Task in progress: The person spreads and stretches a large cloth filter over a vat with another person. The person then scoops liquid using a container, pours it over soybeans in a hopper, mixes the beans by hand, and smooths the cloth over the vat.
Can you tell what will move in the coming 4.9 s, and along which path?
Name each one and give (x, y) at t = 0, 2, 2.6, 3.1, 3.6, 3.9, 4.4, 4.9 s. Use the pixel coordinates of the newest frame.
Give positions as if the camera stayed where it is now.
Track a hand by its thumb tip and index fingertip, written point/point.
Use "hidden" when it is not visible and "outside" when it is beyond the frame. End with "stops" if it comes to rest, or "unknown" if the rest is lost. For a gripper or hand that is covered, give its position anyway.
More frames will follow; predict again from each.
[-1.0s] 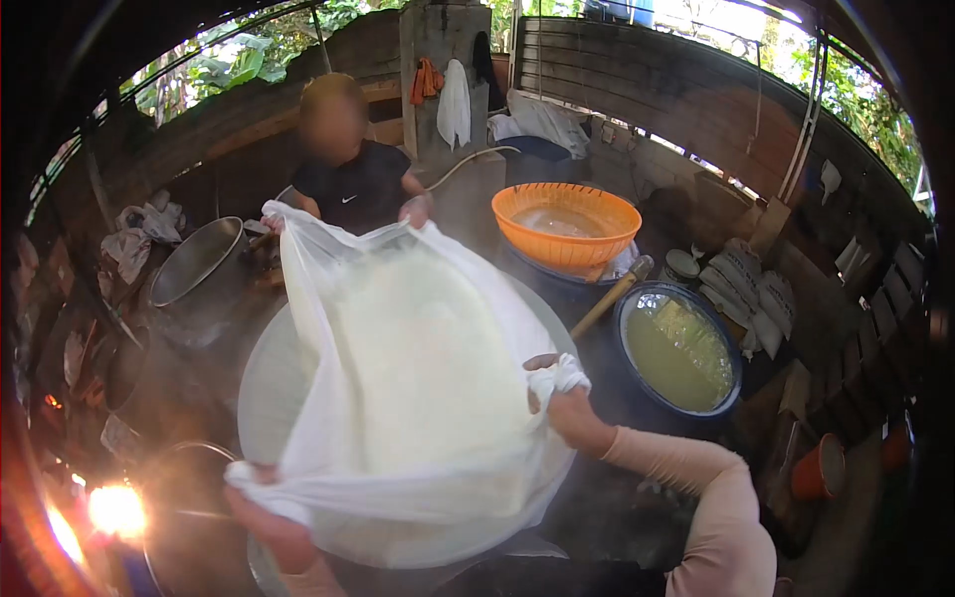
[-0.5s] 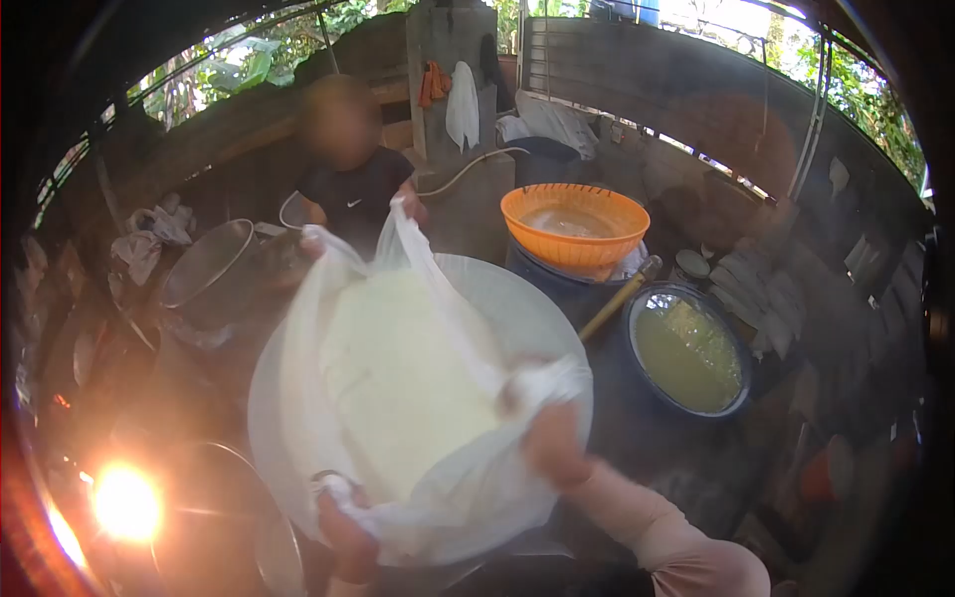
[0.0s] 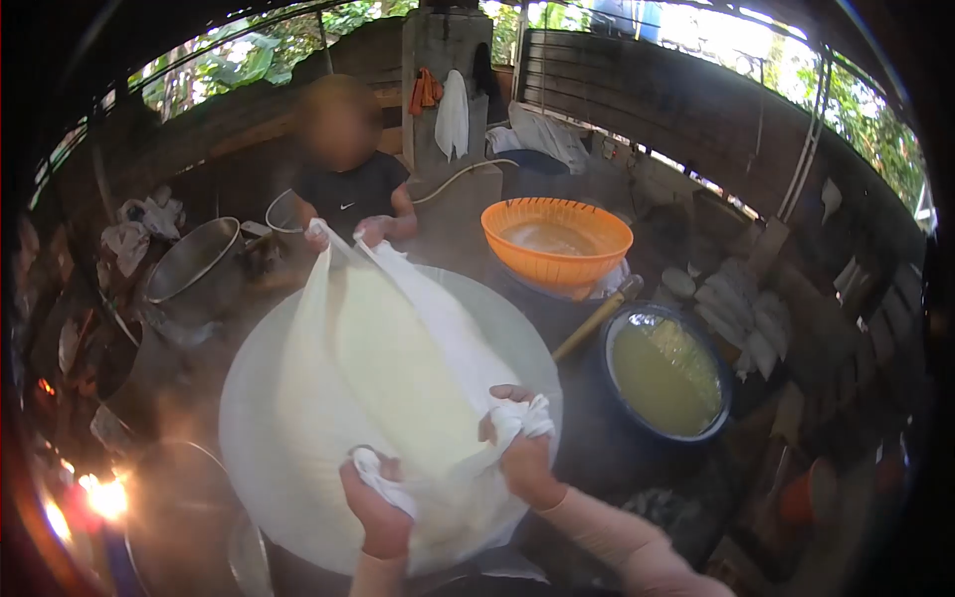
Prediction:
large white filter cloth: (400, 388) (418, 378) (401, 403) (440, 398) (441, 398) (332, 420) (378, 386) (311, 400)
left hand: (338, 454)/(355, 453) (259, 485)/(273, 486) (192, 466)/(213, 458) (279, 479)/(289, 487) (310, 451)/(325, 456) (221, 487)/(241, 473) (248, 489)/(258, 485) (165, 488)/(169, 478)
right hand: (499, 405)/(500, 391) (595, 373)/(596, 356) (501, 403)/(496, 403) (508, 411)/(511, 390) (511, 428)/(516, 424) (468, 409)/(464, 392) (608, 390)/(602, 375) (500, 383)/(502, 367)

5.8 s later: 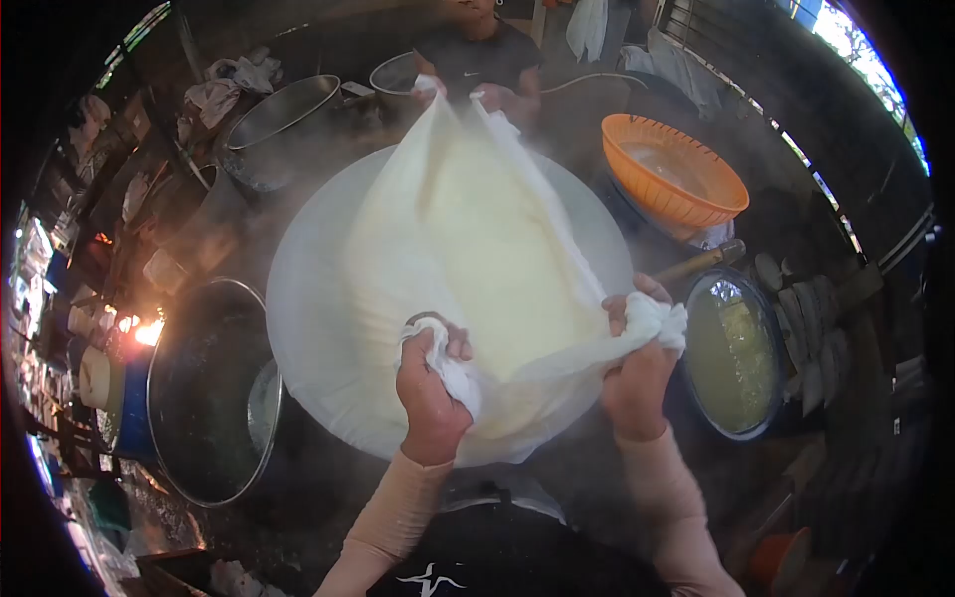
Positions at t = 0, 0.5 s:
large white filter cloth: (485, 276) (371, 273)
left hand: (401, 328)/(415, 322) (281, 344)/(289, 337)
right hand: (641, 304)/(641, 279) (507, 304)/(522, 281)

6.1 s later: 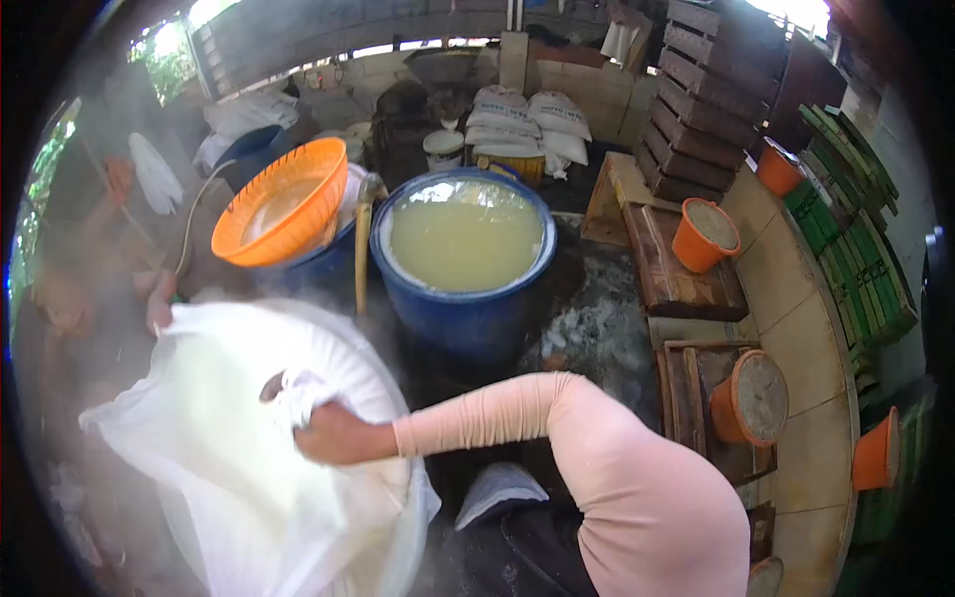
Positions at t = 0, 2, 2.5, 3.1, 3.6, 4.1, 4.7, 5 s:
large white filter cloth: hidden (274, 447) (268, 439) (262, 431) outside (260, 562) (244, 516) (273, 475)

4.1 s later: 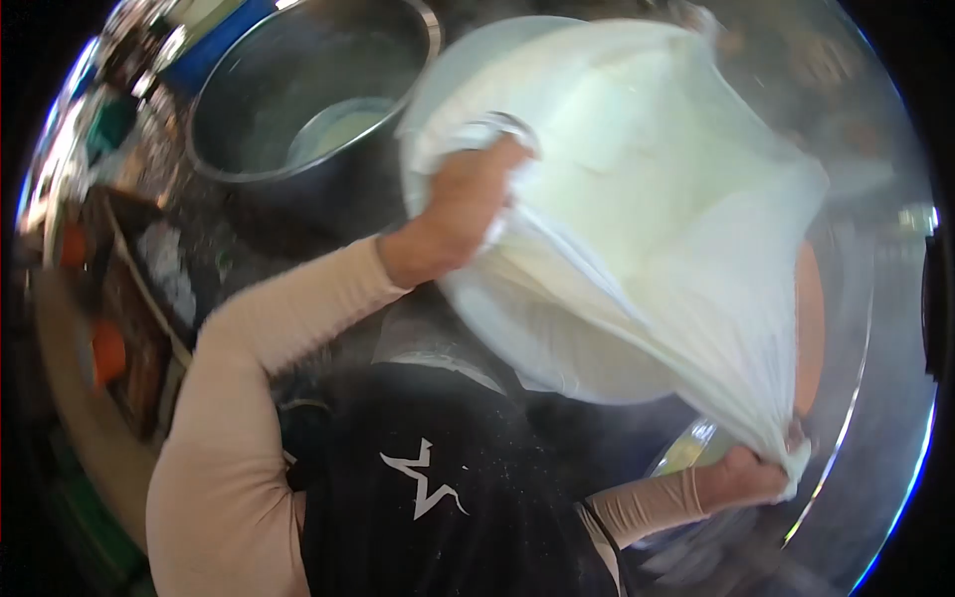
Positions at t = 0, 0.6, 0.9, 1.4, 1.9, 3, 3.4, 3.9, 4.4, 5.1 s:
large white filter cloth: (627, 209) (702, 263) (699, 311) (732, 349) (684, 312) (707, 318) (715, 321) (719, 359) (693, 323) (722, 364)
left hand: (512, 150)/(523, 157) outside (637, 174)/(646, 185) (658, 242)/(647, 244) (588, 58)/(615, 58) unknown
right hand: (784, 420)/(796, 417) (715, 353)/(725, 342) (659, 267)/(683, 256) (778, 434)/(792, 439) (692, 309)/(713, 314) unknown

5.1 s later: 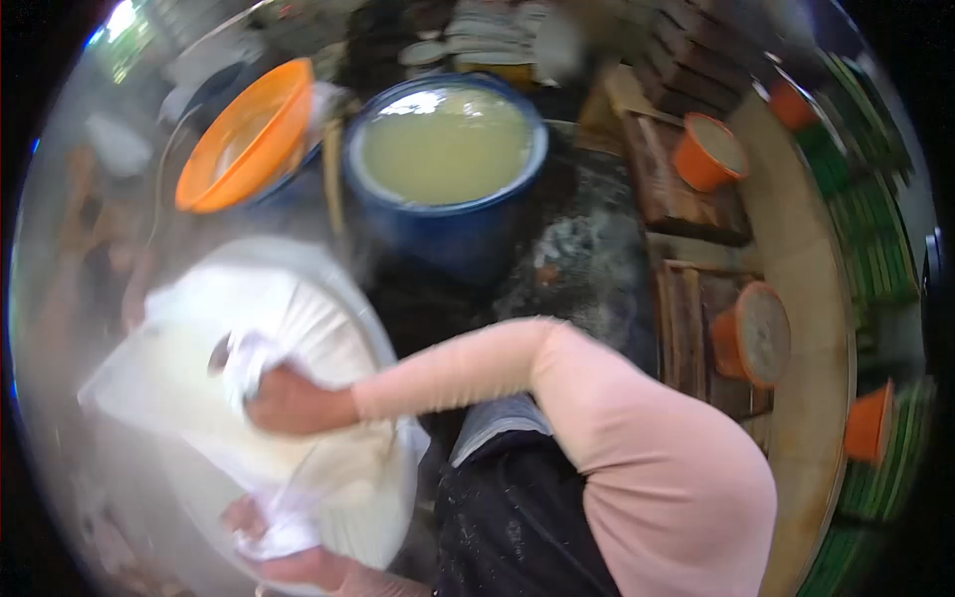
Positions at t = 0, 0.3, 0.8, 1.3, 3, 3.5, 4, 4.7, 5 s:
large white filter cloth: (254, 396) (210, 529) (216, 527) (235, 555) (218, 495) (229, 483) (216, 512) (224, 506) (244, 554)
left hand: (239, 531)/(232, 499) outside (269, 587)/(271, 584) outside (277, 571)/(273, 565) (264, 533)/(254, 512) (259, 577)/(255, 569) (251, 595)/(256, 579) outside
right hand: (243, 397)/(231, 382) (265, 406)/(240, 394) (237, 281)/(228, 263) (215, 356)/(205, 349) (213, 364)/(193, 326) (224, 316)/(207, 307) (281, 550)/(252, 533) (224, 360)/(215, 361) (255, 431)/(235, 413)

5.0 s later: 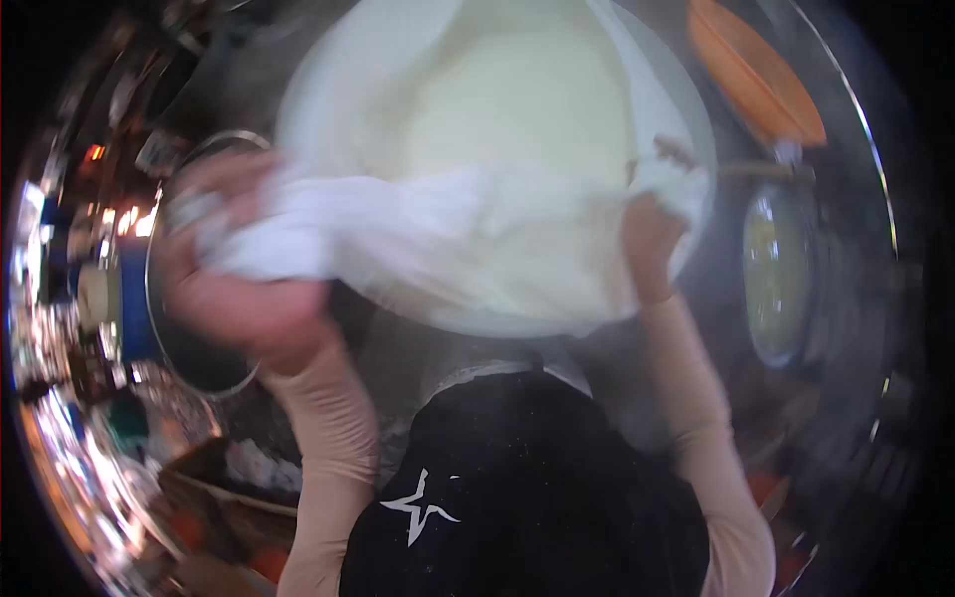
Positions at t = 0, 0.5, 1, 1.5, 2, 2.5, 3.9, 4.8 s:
large white filter cloth: (500, 157) (530, 142) (544, 165) (596, 76) (595, 71) (533, 73) (622, 86) (488, 85)
left hand: (200, 217)/(214, 176) (496, 223)/(501, 211) (170, 210)/(174, 189) (411, 206)/(409, 189) (377, 141)/(401, 131) (396, 201)/(400, 182) (458, 172)/(456, 161) (445, 205)/(447, 177)
right hand: (640, 169)/(657, 144) (811, 236)/(817, 213) (717, 172)/(718, 147) (834, 251)/(822, 214) (798, 158)/(780, 124) (814, 212)/(819, 167) (850, 280)/(854, 243) (767, 215)/(790, 147)

